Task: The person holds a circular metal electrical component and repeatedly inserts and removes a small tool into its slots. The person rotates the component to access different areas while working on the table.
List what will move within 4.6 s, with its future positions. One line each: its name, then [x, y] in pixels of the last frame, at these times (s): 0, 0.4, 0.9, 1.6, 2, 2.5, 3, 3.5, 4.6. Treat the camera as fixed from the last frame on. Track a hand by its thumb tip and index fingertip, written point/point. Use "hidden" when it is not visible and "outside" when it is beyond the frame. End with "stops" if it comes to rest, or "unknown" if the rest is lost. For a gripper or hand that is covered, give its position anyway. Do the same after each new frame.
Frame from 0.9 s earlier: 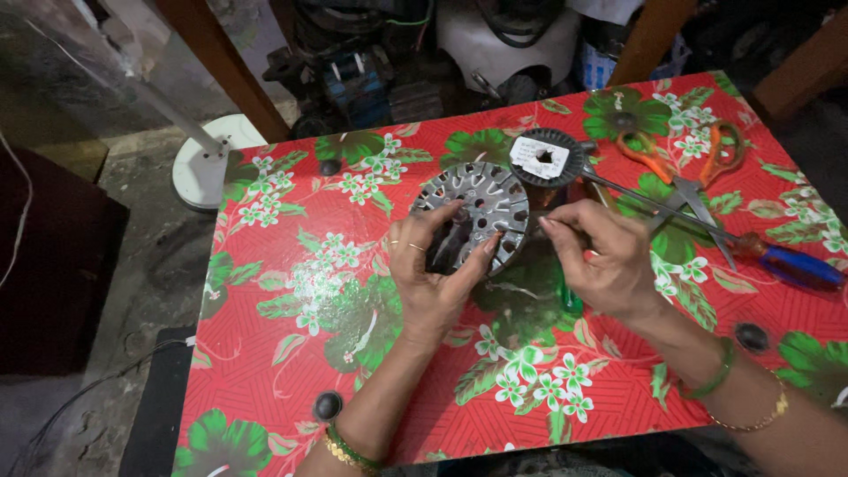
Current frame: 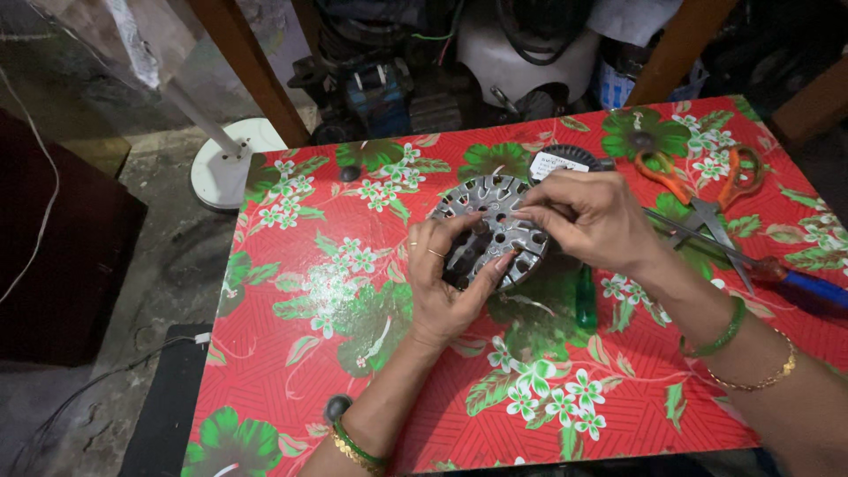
left hand: [505, 260]/[476, 218] [502, 268]/[524, 232] [501, 264]/[521, 230] [496, 268]/[519, 231] [503, 258]/[504, 211] [514, 256]/[496, 203] [514, 262]/[492, 207] [520, 267]/[522, 233] [518, 262]/[523, 228]
right hand: [524, 216]/[524, 205] [528, 216]/[534, 209] [566, 223]/[571, 226] [544, 275]/[531, 261] [556, 295]/[555, 283] [559, 273]/[565, 257] [536, 260]/[536, 246] [521, 219]/[532, 206] [549, 298]/[552, 289]

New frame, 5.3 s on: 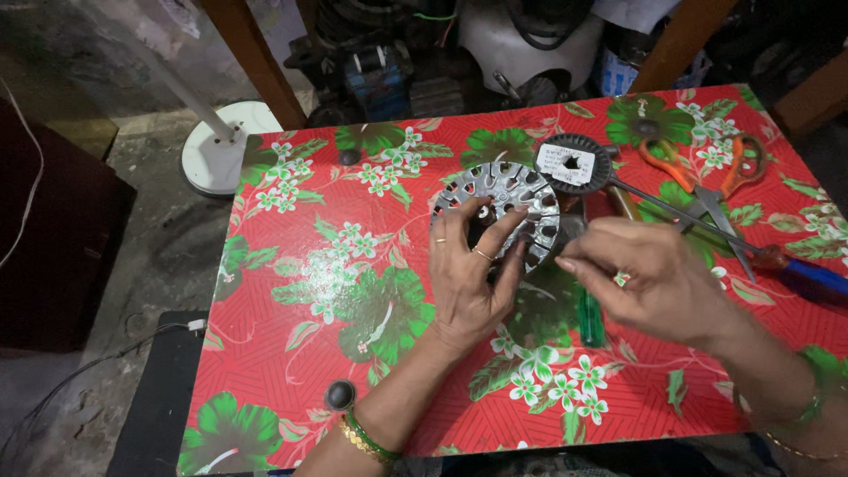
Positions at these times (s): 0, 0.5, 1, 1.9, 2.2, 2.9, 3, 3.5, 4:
left hand: [521, 244]/[520, 204] [518, 247]/[503, 201] [520, 246]/[497, 198] [518, 245]/[499, 201] [514, 252]/[526, 221] [519, 247]/[529, 215] [519, 247]/[529, 214] [544, 277]/[526, 217] [535, 261]/[521, 211]
right hand: [566, 274]/[570, 263] [529, 246]/[539, 228] [563, 247]/[568, 235] [520, 219]/[522, 202] [520, 203]/[527, 187] [562, 216]/[563, 206] [568, 222]/[568, 211] [557, 265]/[536, 236] [591, 225]/[587, 219]

